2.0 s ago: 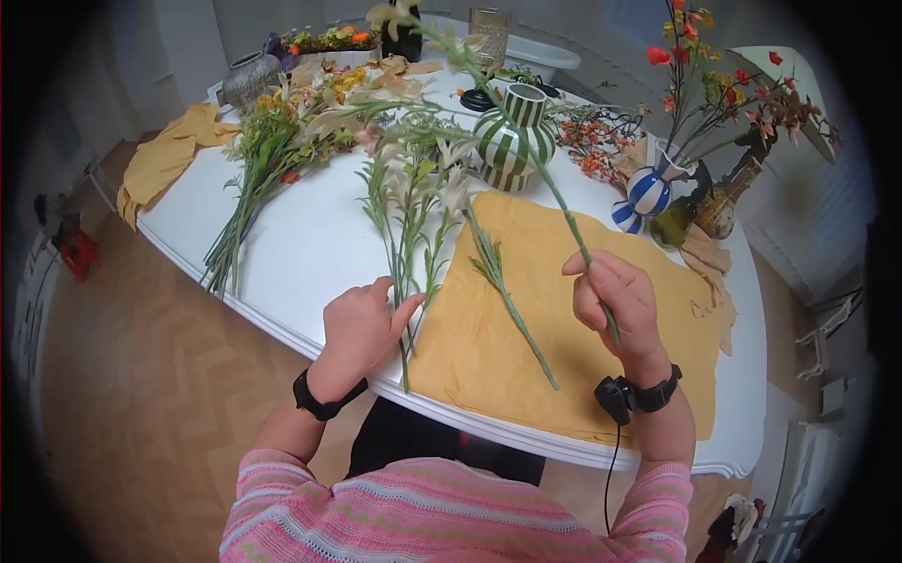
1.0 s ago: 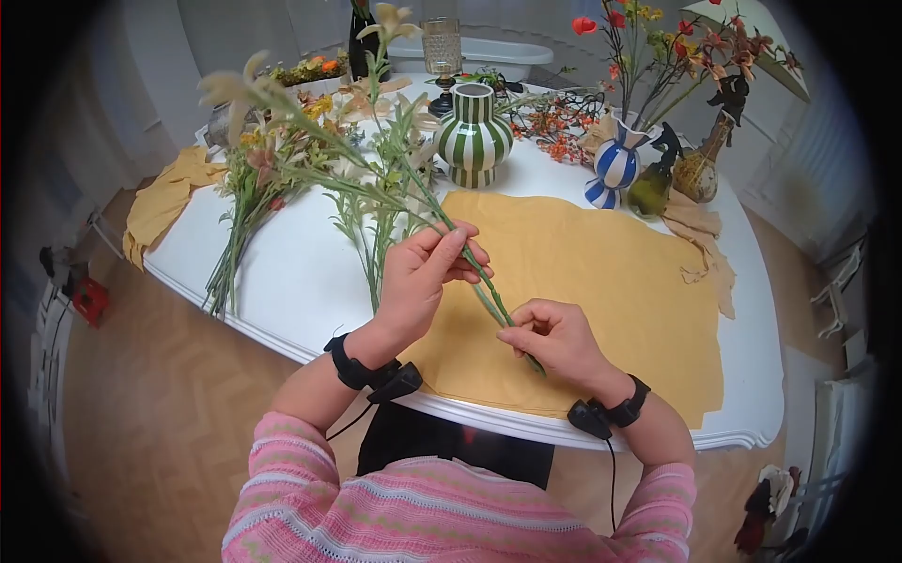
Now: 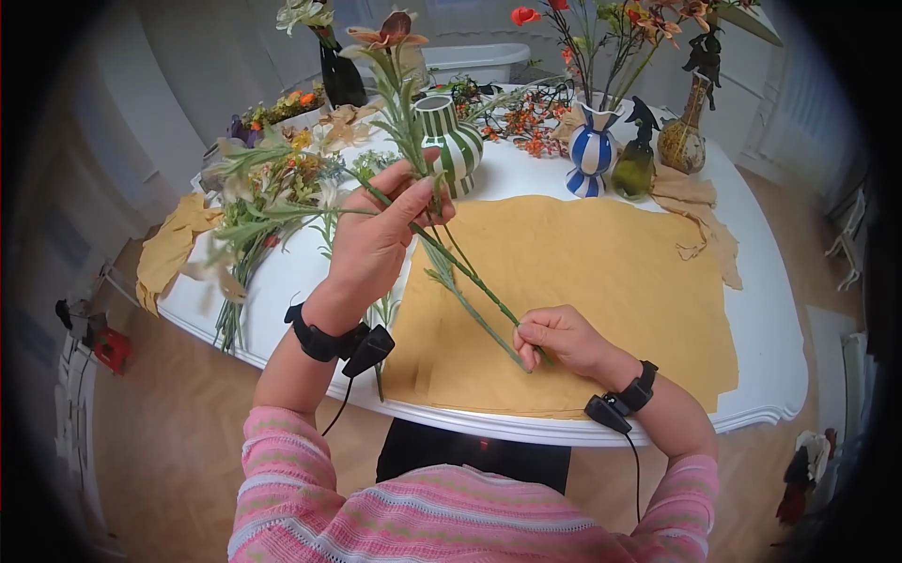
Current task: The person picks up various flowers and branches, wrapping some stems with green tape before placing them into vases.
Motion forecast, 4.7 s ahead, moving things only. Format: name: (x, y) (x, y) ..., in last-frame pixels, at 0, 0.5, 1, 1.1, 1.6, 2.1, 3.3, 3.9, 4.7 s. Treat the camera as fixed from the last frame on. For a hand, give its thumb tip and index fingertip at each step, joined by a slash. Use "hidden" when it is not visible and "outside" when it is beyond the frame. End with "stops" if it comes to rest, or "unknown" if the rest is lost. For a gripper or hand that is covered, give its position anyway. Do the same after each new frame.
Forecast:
cream and peach lily stem: (392, 197) (431, 150) (480, 89) (488, 61) outside (590, 3) (599, 39) (586, 62) (586, 62)
left hand: (420, 181)/(431, 154) (463, 137)/(473, 139) (507, 80)/(505, 92) (512, 45)/(511, 54) outside (609, 25)/(593, 27) (625, 86)/(606, 75) (570, 180)/(568, 169) (357, 306)/(344, 282)
right hand: (523, 328)/(518, 349) (535, 310)/(530, 330) (570, 267)/(554, 270) (586, 256)/(572, 254) (582, 265)/(573, 258) (578, 268)/(567, 264) (569, 277)/(560, 272) (571, 276)/(563, 271) (517, 279)/(511, 272)

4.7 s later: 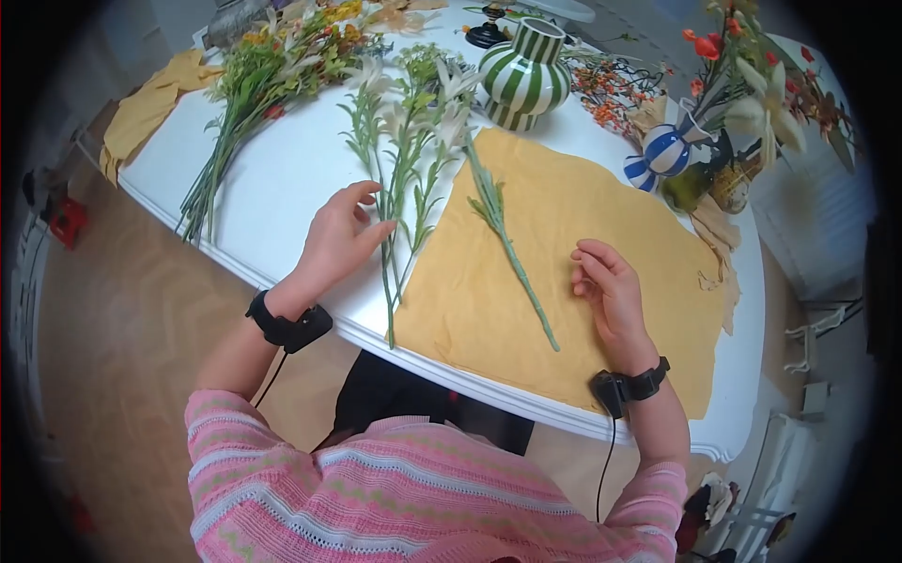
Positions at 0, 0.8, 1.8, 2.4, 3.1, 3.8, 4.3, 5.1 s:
leafy stem with small white daisies: (411, 141) (399, 143) (614, 36) (383, 119) (434, 110) (665, 34) (813, 101) (776, 68)
left hand: (389, 224)/(377, 188) (388, 244)/(402, 225) (413, 240)/(410, 219) (478, 188)/(510, 162) (533, 219)/(550, 199) (727, 195)/(724, 171) unknown
right hand: (588, 257)/(580, 245) (412, 244)/(409, 253) (623, 280)/(587, 277) (564, 346)/(535, 361) (586, 330)/(566, 352) (646, 305)/(622, 314) (645, 302)/(626, 310) (639, 308)/(624, 315)

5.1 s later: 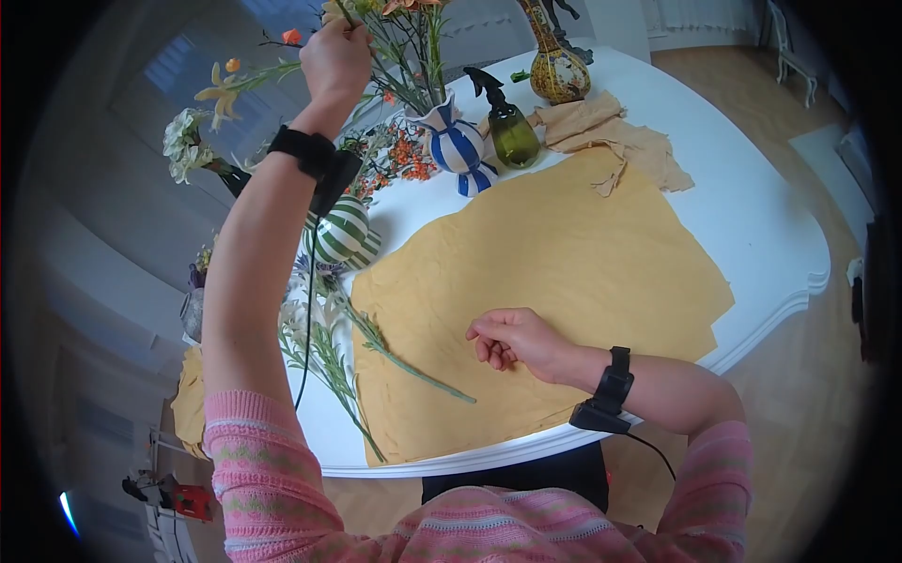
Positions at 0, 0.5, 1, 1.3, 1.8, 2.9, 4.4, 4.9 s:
leafy stem with small white daisies: (345, 17) (386, 24) (373, 22) (381, 34) (387, 40) (341, 54) stops
purple spiky flower stem: (368, 331) (368, 331) (368, 331) (368, 331) (368, 331) (368, 331) (331, 313) (333, 312)
left hand: (364, 27)/(364, 31) (414, 73)/(411, 80) (413, 81)/(408, 85) (427, 97)/(422, 101) (426, 84)/(422, 93) (347, 401)/(346, 390) (346, 430)/(328, 413) (347, 434)/(331, 417)

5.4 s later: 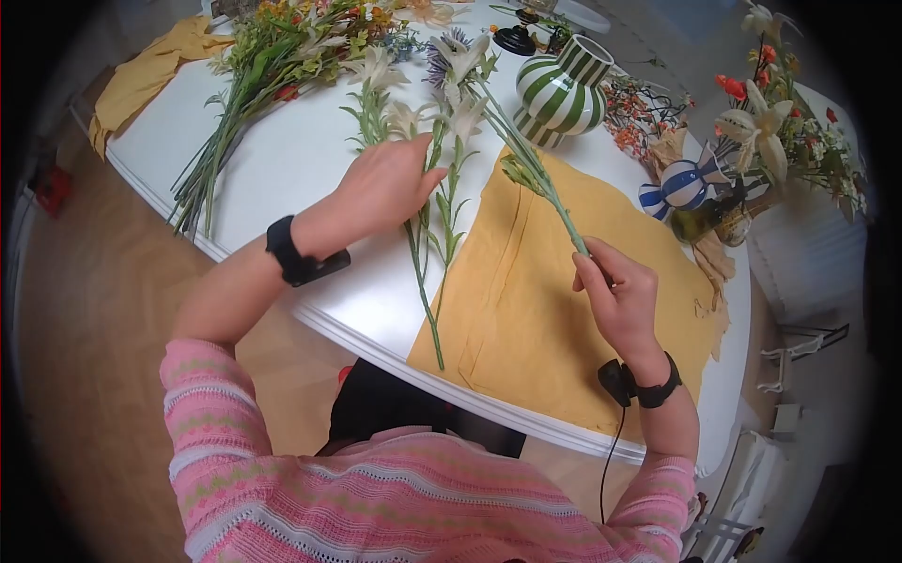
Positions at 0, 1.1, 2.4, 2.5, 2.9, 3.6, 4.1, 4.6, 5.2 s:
purple spiky flower stem: (526, 163) (580, 140) (576, 137) (590, 148) (631, 75) (732, 16) (753, 22) (749, 44) (757, 88)
branched white lily stem: (423, 204) (415, 196) (503, 226) stops
left hand: (436, 177)/(425, 148) (434, 154)/(420, 124) (603, 173)/(602, 172) (617, 175)/(612, 173) (670, 100)/(658, 102) (763, 51)/(746, 45) (779, 62)/(765, 48) (757, 86)/(751, 71) (765, 114)/(763, 116)
right hand: (582, 259)/(579, 249) (627, 264)/(621, 248) (629, 300)/(600, 306) (630, 301)/(599, 307) (637, 300)/(615, 301) (633, 301)/(613, 304) stops

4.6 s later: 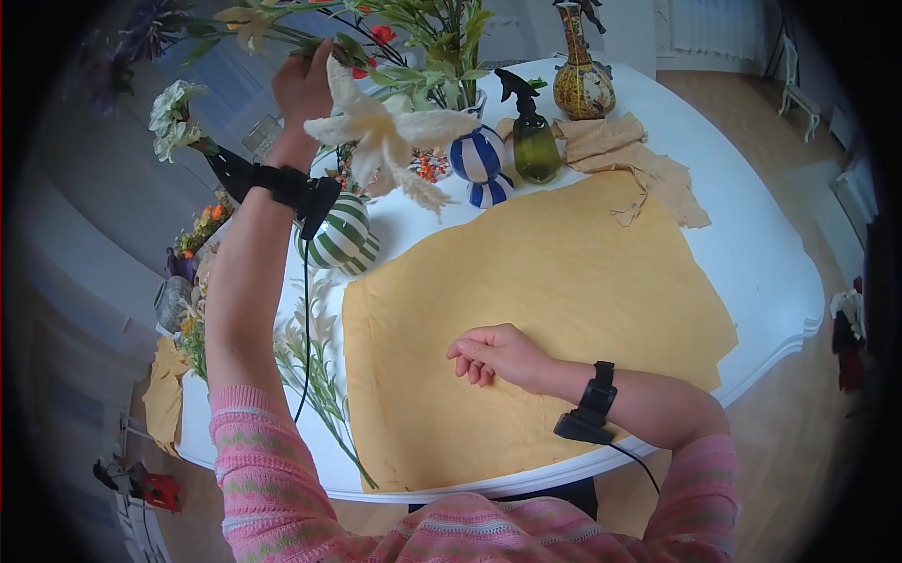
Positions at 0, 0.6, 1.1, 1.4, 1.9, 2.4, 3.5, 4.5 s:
purple spiky flower stem: (296, 39) (341, 46) (366, 39) (371, 59) (351, 66) stops
branched white lily stem: (318, 380) (318, 380) (318, 380) (318, 380) (318, 380) (318, 380) (318, 380) (287, 410)
left hand: (330, 51)/(324, 47) (362, 49)/(375, 46) (403, 72)/(410, 69) (425, 102)/(425, 95) (436, 97)/(440, 94) (431, 138)/(426, 127) (316, 442)/(307, 426) (304, 435)/(312, 426)
right hand: (462, 345)/(453, 359) (461, 347)/(452, 361) (460, 349)/(454, 363) (461, 350)/(452, 363) (461, 351)/(454, 364) (460, 353)/(454, 366) (411, 385)/(413, 391) (311, 442)/(318, 428)

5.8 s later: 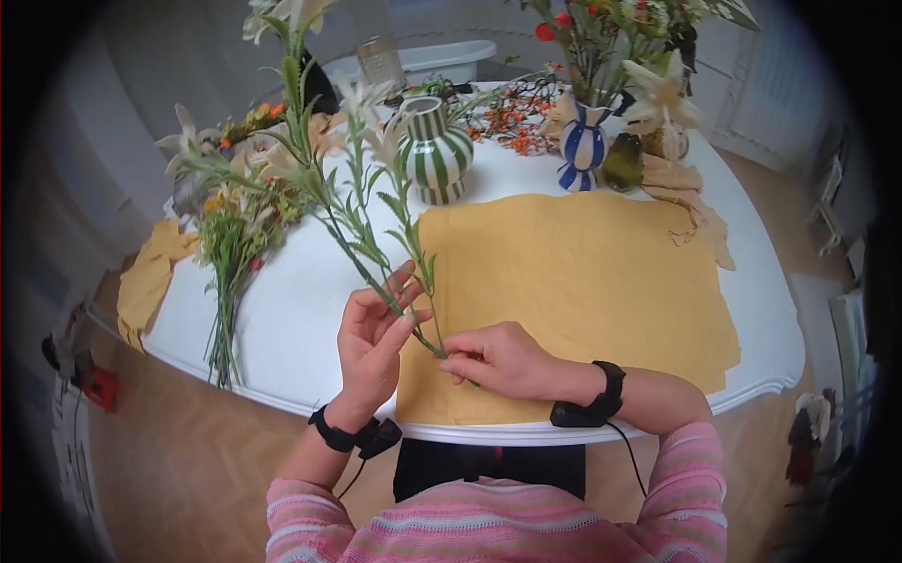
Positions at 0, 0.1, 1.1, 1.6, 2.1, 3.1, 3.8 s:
branched white lily stem: (338, 218) (361, 207) (435, 45) outside outside outside (480, 5)
left hand: (405, 317)/(395, 294) (412, 310)/(406, 281) (556, 93)/(538, 70) outside outside (573, 15)/(556, 19) (538, 38)/(527, 36)
right hand: (451, 362)/(457, 367) (461, 360)/(461, 361) (619, 239)/(616, 217) (626, 214)/(635, 185) (626, 212)/(632, 184) (601, 87)/(599, 77) (625, 50)/(654, 28)

